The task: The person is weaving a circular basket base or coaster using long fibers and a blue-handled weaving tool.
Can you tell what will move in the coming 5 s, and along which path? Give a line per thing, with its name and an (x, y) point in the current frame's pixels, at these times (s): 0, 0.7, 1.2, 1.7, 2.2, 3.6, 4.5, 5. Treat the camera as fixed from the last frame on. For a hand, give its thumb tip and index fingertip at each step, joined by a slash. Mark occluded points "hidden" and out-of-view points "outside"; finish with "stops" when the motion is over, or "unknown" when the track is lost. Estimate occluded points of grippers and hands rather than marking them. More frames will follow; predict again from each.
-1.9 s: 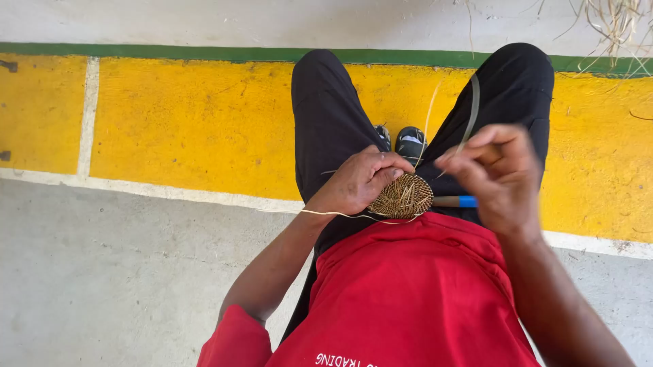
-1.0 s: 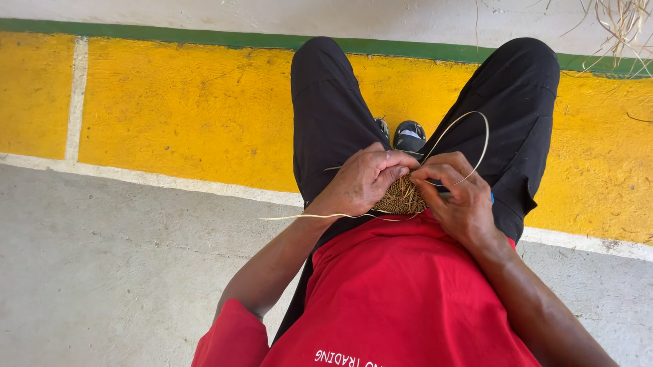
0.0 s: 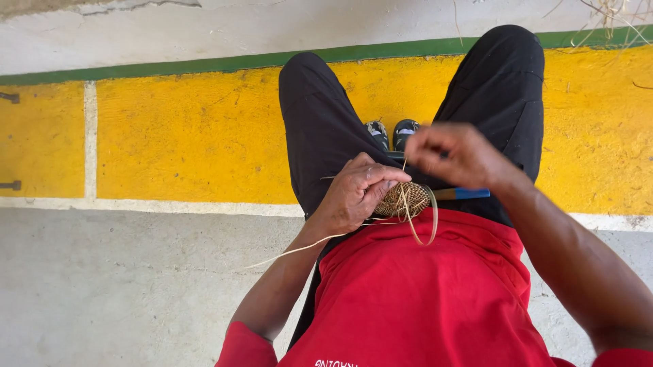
long pale weaving fiber: (426, 243) (410, 149) (372, 126) (460, 116) (446, 97) (427, 226) (415, 145) (376, 136)
left hand: (396, 184)/(407, 177) (397, 182)/(407, 176) (400, 178)/(407, 172) (392, 170)/(402, 167) (397, 172)/(407, 166) (397, 182)/(409, 174) (399, 175)/(410, 170) (400, 173)/(406, 172)
right hand: (417, 157)/(414, 151) (474, 60)/(473, 76) (414, 120)/(437, 139) (568, 114)/(549, 92) (430, 174)/(433, 164) (413, 171)/(407, 165) (443, 88)/(450, 99) (414, 132)/(434, 145)

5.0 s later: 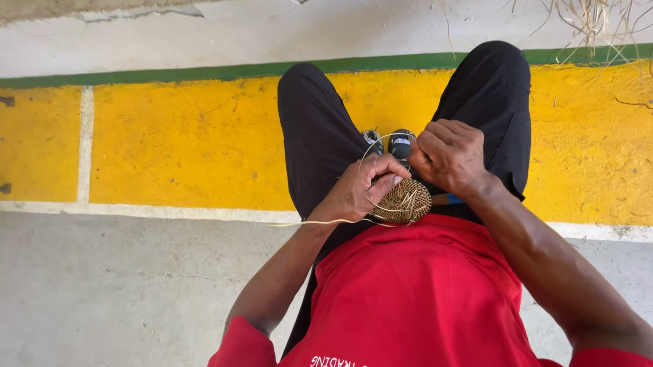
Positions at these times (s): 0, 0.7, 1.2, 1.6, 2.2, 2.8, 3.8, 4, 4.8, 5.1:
round woven basket base: (401, 201) (398, 200) (399, 200) (400, 200) (400, 213) (396, 215) (403, 203) stops
long pale weaving fiber: (375, 142) (435, 106) (445, 107) (443, 121) (442, 272) (439, 286) (446, 219) (444, 213) (430, 211) (406, 162)
left hand: (399, 178)/(404, 178) (396, 178)/(406, 172) (399, 175)/(407, 171) (399, 177)/(408, 170) (395, 223)/(394, 203) (393, 230)/(391, 219) (396, 196)/(393, 187) (400, 195)/(396, 189) (401, 189)/(411, 182) (401, 188)/(412, 182)
right hand: (413, 138)/(432, 152) (423, 168)/(433, 150) (421, 176)/(423, 166) (410, 187)/(413, 180) (412, 227)/(416, 212) (424, 225)/(420, 215) (408, 184)/(401, 182) (407, 174)/(410, 175) (416, 167)/(413, 167) (414, 145)/(412, 144)

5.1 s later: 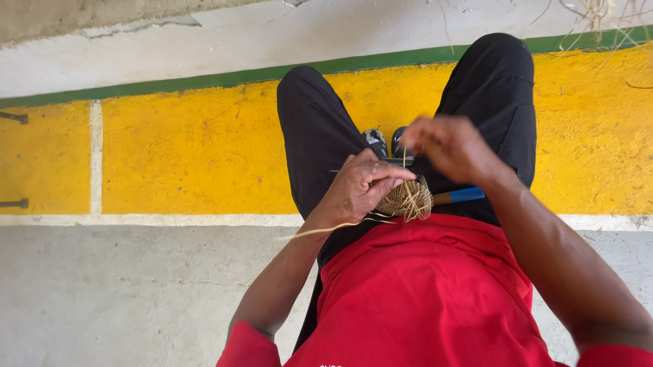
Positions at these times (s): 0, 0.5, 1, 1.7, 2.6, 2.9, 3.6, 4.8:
long pale weaving fiber: (405, 158) (407, 145) (422, 101) (423, 124) (441, 178) (438, 220) (409, 164) (389, 139)
left hand: (401, 185)/(411, 178) (401, 180)/(410, 173) (397, 172)/(399, 159) (399, 172)/(409, 166) (402, 180)/(412, 170) (403, 184)/(414, 176) (400, 186)/(410, 177) (410, 185)/(409, 180)
right hand: (412, 141)/(410, 139) (410, 138)/(422, 149) (439, 26)/(436, 50) (424, 176)/(422, 159) (429, 180)/(425, 172) (417, 173)/(410, 164) (416, 141)/(431, 149) (408, 124)/(429, 137)

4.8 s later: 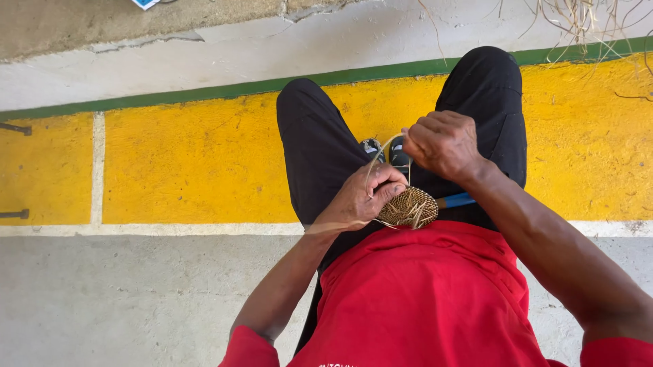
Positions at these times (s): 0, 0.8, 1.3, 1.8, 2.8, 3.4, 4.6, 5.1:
long pale weaving fiber: (384, 146) (432, 121) (433, 135) (433, 221) (426, 245) (429, 176) (432, 199) (432, 198)
left hand: (405, 189)/(404, 185) (397, 177)/(404, 171) (399, 177)/(407, 170) (392, 212)/(393, 196) (394, 215)/(394, 207) (393, 197)/(397, 190) (404, 194)/(418, 188) (407, 192)/(421, 190)
right hand: (401, 131)/(422, 143) (427, 176)/(426, 165) (416, 183)/(417, 174) (415, 216)/(417, 204) (410, 212)/(404, 207) (445, 143)/(451, 136) (420, 173)/(423, 177) (417, 163)/(429, 173)

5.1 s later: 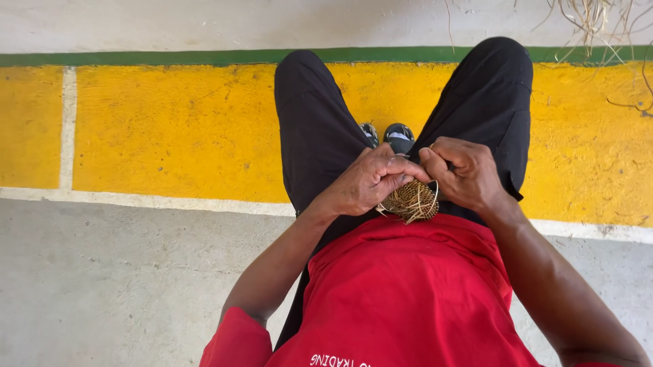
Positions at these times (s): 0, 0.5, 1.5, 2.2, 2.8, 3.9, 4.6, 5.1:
round woven basket base: (409, 198) (407, 195) (407, 195) (406, 195) (401, 196) (400, 199) (397, 202) (394, 204)
long pale weaving fiber: (436, 190) (480, 103) (452, 125) (449, 133) (445, 148) (440, 152) (434, 160) (430, 161)
left hand: (412, 181)/(427, 181) (411, 171)/(416, 166) (404, 171)/(417, 165) (406, 172)/(416, 163) (398, 179)/(414, 169) (392, 184)/(411, 172) (389, 189)/(407, 176) (386, 189)/(406, 174)
right hand: (425, 152)/(435, 164) (555, 22)/(542, 68) (429, 179)/(431, 173) (417, 182)/(423, 175) (414, 188)/(420, 179) (413, 198)/(419, 190) (408, 197)/(415, 189) (406, 195)/(411, 188)

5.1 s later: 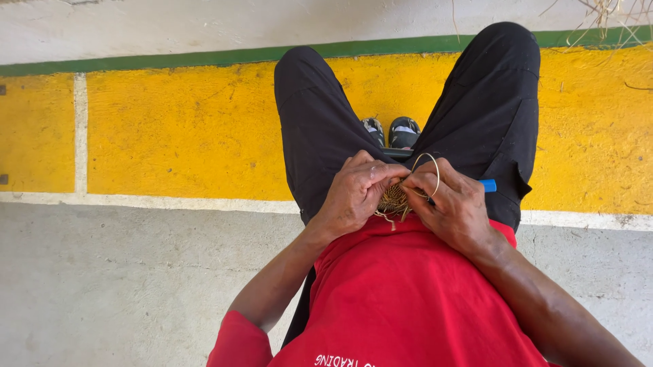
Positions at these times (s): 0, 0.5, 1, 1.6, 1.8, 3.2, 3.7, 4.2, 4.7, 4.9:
round woven basket base: (394, 199) (403, 206) (403, 209) (406, 198) (408, 198) (408, 198) (408, 193) stops
long pale weaving fiber: (430, 155) (423, 239) (428, 229) (438, 197) (440, 202) (467, 122) (437, 108) (448, 136) (446, 143) (445, 146)
left hand: (386, 184)/(405, 169) (399, 204)/(394, 190) (404, 203)/(401, 198) (403, 190)/(407, 184) (404, 192)/(408, 188) (411, 187)/(413, 180) (404, 173)/(413, 168) (405, 176)/(417, 170) (400, 179)/(418, 170) (400, 179)/(417, 170)
right hand: (406, 190)/(411, 183) (407, 196)/(400, 186) (453, 131)/(448, 131) (420, 172)/(420, 175) (428, 173)/(429, 186) (486, 95)/(483, 120) (443, 176)/(447, 162) (421, 189)/(424, 179) stops

